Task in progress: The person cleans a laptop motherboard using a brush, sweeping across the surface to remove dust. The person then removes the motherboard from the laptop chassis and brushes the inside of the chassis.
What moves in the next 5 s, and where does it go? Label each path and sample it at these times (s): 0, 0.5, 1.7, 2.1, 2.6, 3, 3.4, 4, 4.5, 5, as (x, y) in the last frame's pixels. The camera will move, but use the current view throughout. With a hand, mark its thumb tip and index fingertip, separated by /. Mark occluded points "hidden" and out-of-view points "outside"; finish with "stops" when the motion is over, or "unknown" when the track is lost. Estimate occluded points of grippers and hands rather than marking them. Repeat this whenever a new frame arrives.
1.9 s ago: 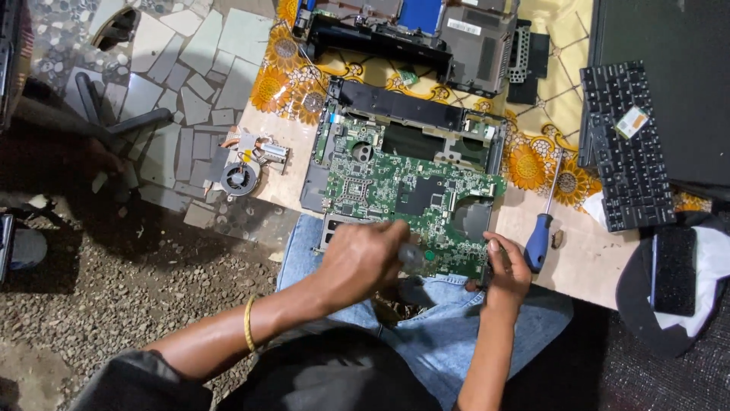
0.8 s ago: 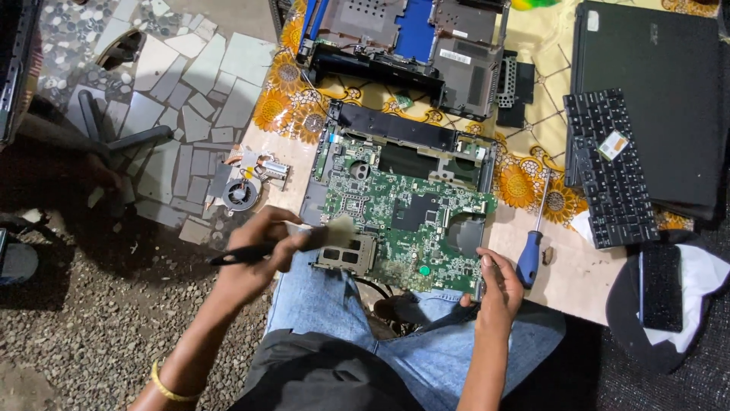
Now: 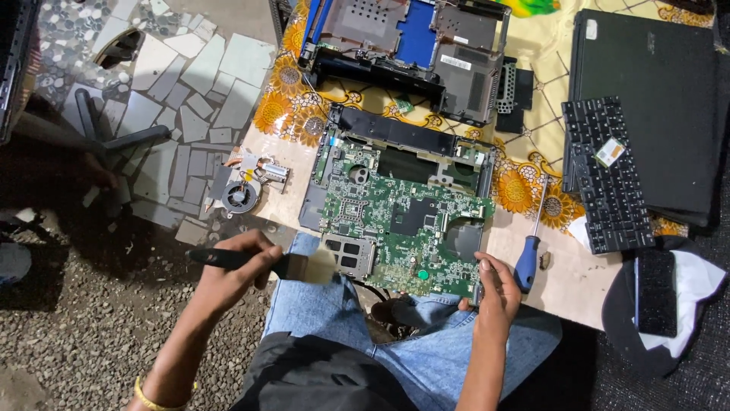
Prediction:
black-handled paintbrush: (267, 263) (269, 274) (290, 253) (289, 270) (273, 266) (293, 268) (374, 310) (334, 286) (399, 306) (393, 307)
left hand: (275, 254)/(272, 267) (283, 265)/(274, 281) (306, 244)/(305, 250) (304, 258)/(296, 275) (293, 252)/(299, 262) (307, 256)/(311, 258) (395, 312)/(384, 319) (357, 280)/(362, 279) (424, 300)/(421, 310) (414, 300)/(414, 310)

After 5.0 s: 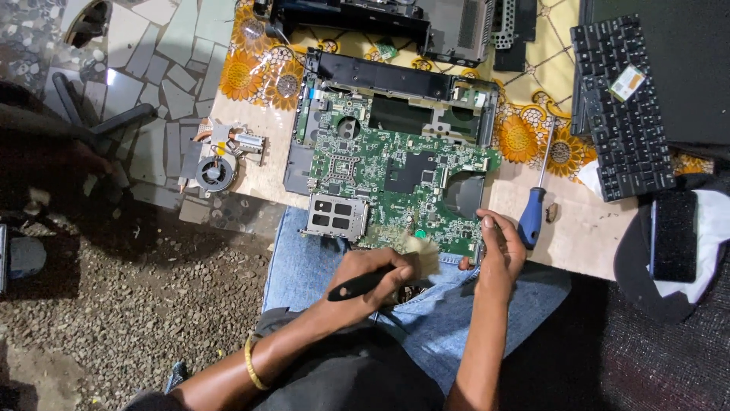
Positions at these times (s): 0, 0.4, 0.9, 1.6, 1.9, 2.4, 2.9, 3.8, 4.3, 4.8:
black-handled paintbrush: (384, 277) (433, 265) (366, 279) (395, 241) (389, 244) (389, 227) (386, 226) (389, 223) (395, 227) (389, 250)
left hand: (406, 269)/(408, 278) (449, 262)/(450, 269) (393, 261)/(361, 289) (399, 236)/(412, 231) (391, 240)/(408, 235) (409, 226)/(414, 230) (411, 224)/(421, 226) (426, 231)/(428, 238) (434, 228)/(433, 243) (411, 246)/(421, 250)

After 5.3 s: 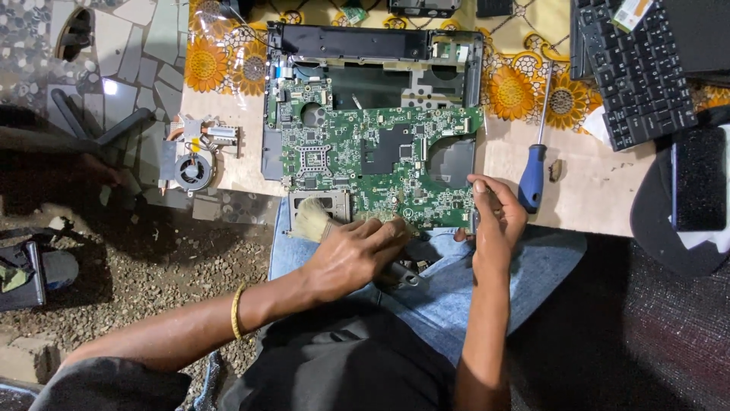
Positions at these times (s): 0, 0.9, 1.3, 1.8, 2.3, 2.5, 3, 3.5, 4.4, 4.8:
black-handled paintbrush: (354, 245) (342, 256) (345, 256) (352, 246) (353, 268) (360, 291) (372, 267) (368, 285) (326, 222) (325, 256)
left hand: (390, 245)/(399, 243) (373, 249)/(384, 248) (382, 256)/(401, 225) (371, 248)/(407, 209) (387, 274)/(416, 238) (389, 296)/(419, 248) (401, 271)/(419, 208) (399, 300)/(414, 229) (341, 234)/(347, 223) (341, 254)/(336, 268)

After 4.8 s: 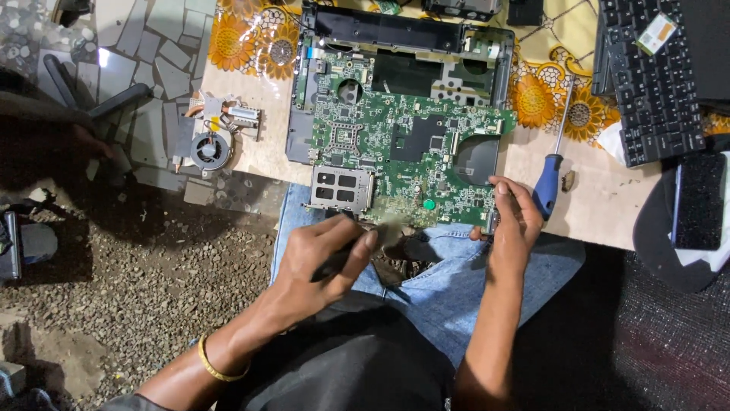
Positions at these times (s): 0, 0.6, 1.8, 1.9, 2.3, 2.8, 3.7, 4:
black-handled paintbrush: (354, 248) (400, 259) (400, 263) (427, 260) (404, 246) (470, 211) (460, 237) (425, 210)
left hand: (371, 246)/(362, 260) (423, 265)/(409, 263) (394, 276)/(420, 255) (436, 270)/(452, 251) (416, 258)/(418, 252) (473, 220)/(486, 210) (467, 241)/(464, 246) (433, 214)/(438, 213)
right hand: (500, 185)/(494, 180) (499, 185)/(493, 180) (501, 184)/(492, 184) (500, 188)/(494, 181) (500, 185)/(495, 179) (508, 179)/(504, 178) (521, 216)/(509, 178) (512, 179)/(498, 177)

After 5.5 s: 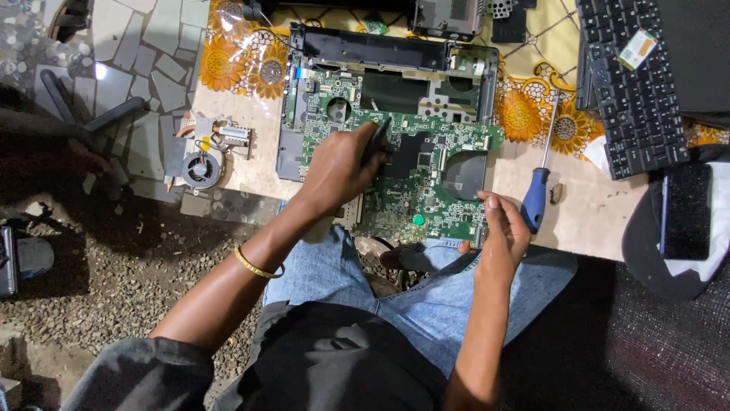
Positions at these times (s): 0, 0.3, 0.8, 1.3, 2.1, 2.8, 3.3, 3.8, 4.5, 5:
black-handled paintbrush: (347, 179) (346, 177) (352, 183) (342, 193) (364, 222) (373, 247) (358, 240) (358, 202) (332, 214) (290, 240)
left hand: (378, 164)/(375, 147) (377, 162)/(378, 159) (377, 171)/(379, 170) (362, 172)/(374, 138) (364, 210)/(384, 165) (379, 230)/(399, 184) (378, 221)/(388, 178) (378, 182)/(386, 152) (351, 179)/(359, 147) (304, 176)/(321, 175)

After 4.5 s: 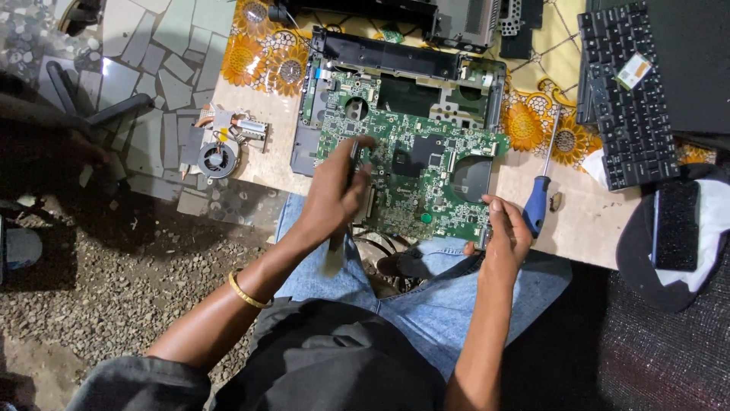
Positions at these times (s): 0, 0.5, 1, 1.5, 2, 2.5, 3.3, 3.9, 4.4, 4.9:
black-handled paintbrush: (344, 208) (304, 230) (305, 169) (366, 153) (364, 134) (385, 151) (352, 187) (353, 164) (351, 168) (356, 156)
left hand: (365, 174)/(374, 145) (322, 168)/(337, 169) (302, 142)/(307, 130) (379, 170)/(387, 157) (370, 143)/(376, 138) (389, 164)/(398, 155) (381, 193)/(399, 151) (382, 161)/(398, 141) (384, 168)/(395, 148) (384, 148)/(402, 127)
right hand: (494, 202)/(486, 197) (493, 211)/(493, 204) (488, 216)/(498, 210) (490, 211)/(498, 214) (491, 211)/(497, 214) (490, 210)/(497, 213) (490, 209)/(495, 216) (489, 209)/(495, 215) stops

